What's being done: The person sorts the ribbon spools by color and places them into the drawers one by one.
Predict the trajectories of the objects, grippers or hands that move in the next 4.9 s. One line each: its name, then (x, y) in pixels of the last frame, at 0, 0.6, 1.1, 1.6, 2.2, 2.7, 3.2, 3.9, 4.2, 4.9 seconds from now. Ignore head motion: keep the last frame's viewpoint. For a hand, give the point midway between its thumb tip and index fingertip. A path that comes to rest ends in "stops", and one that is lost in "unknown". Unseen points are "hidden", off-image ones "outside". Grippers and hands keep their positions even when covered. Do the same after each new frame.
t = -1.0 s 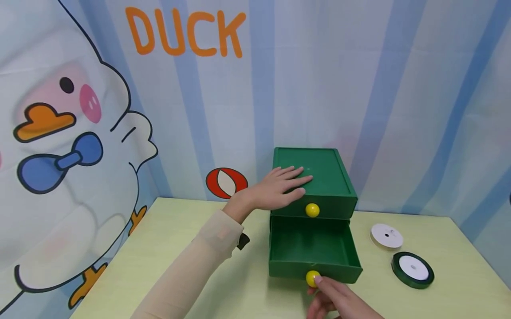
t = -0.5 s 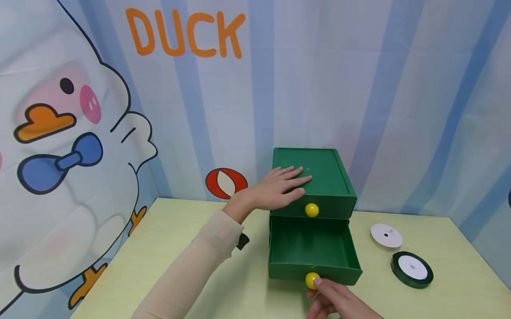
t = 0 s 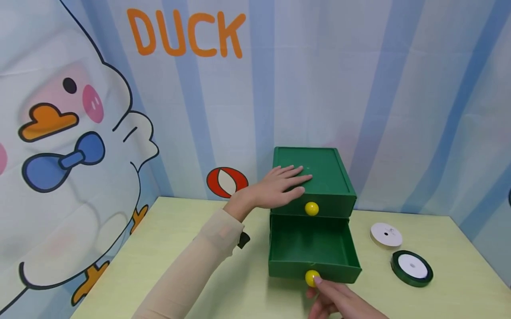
dark green ribbon spool: (412, 268) (412, 268) (412, 268) (412, 268) (412, 268) (412, 268) (412, 268) (411, 267) (411, 265) (396, 249)
right hand: (305, 280) (320, 280) (348, 263) (366, 241) (381, 247) (391, 247) (390, 249) (393, 257) (392, 257) (375, 239)

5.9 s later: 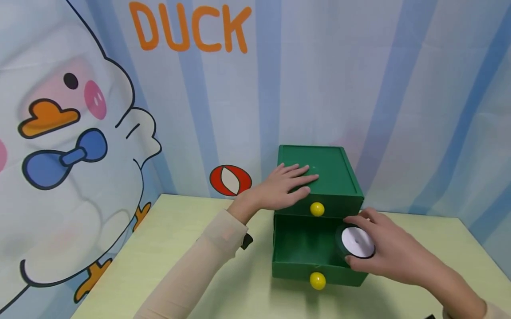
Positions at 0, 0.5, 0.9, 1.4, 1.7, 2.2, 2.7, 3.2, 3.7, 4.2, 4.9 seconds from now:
dark green ribbon spool: (356, 243) (333, 243) (323, 244) (316, 247) (313, 252) stops
right hand: (336, 234) (315, 234) (307, 236) (304, 239) (304, 241) (302, 240) (310, 239) (322, 240) (325, 272) (318, 290) (308, 281)

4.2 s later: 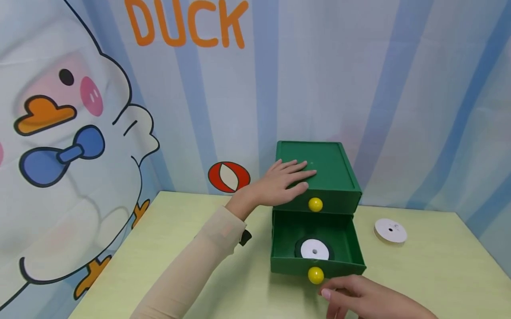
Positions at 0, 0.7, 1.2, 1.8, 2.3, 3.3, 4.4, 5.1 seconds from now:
green drawer with yellow knob: (317, 265) (317, 264) (317, 261) (318, 252) (317, 242) (313, 226) (313, 220) (313, 221)
right hand: (317, 283) (307, 275) (304, 267) (306, 256) (305, 247) (303, 228) (303, 219) (302, 219)

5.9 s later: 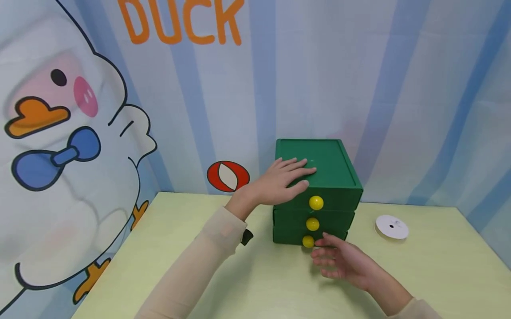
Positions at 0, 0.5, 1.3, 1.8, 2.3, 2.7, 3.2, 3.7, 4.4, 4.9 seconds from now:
green drawer with yellow knob: (309, 237) (309, 237) (309, 236) (309, 237) (310, 241) (311, 247) (312, 256) (313, 266) (315, 274) (314, 285)
right hand: (312, 233) (307, 236) (298, 236) (297, 238) (299, 243) (299, 250) (300, 261) (303, 272) (303, 281) (303, 291)

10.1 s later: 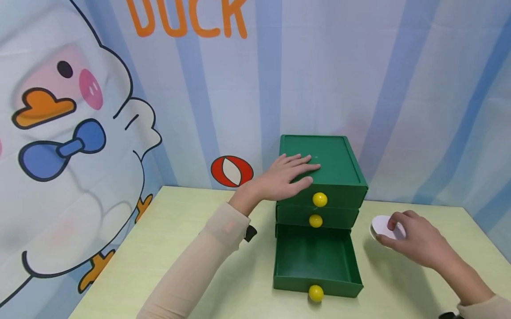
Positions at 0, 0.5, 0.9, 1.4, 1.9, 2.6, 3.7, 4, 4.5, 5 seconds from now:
white ribbon spool: (387, 229) (372, 235) (350, 244) (327, 257) (320, 262) (318, 268) stops
right hand: (373, 229) (358, 235) (338, 242) (316, 255) (308, 260) (308, 263) (317, 251) (318, 267) (318, 290) (311, 295)

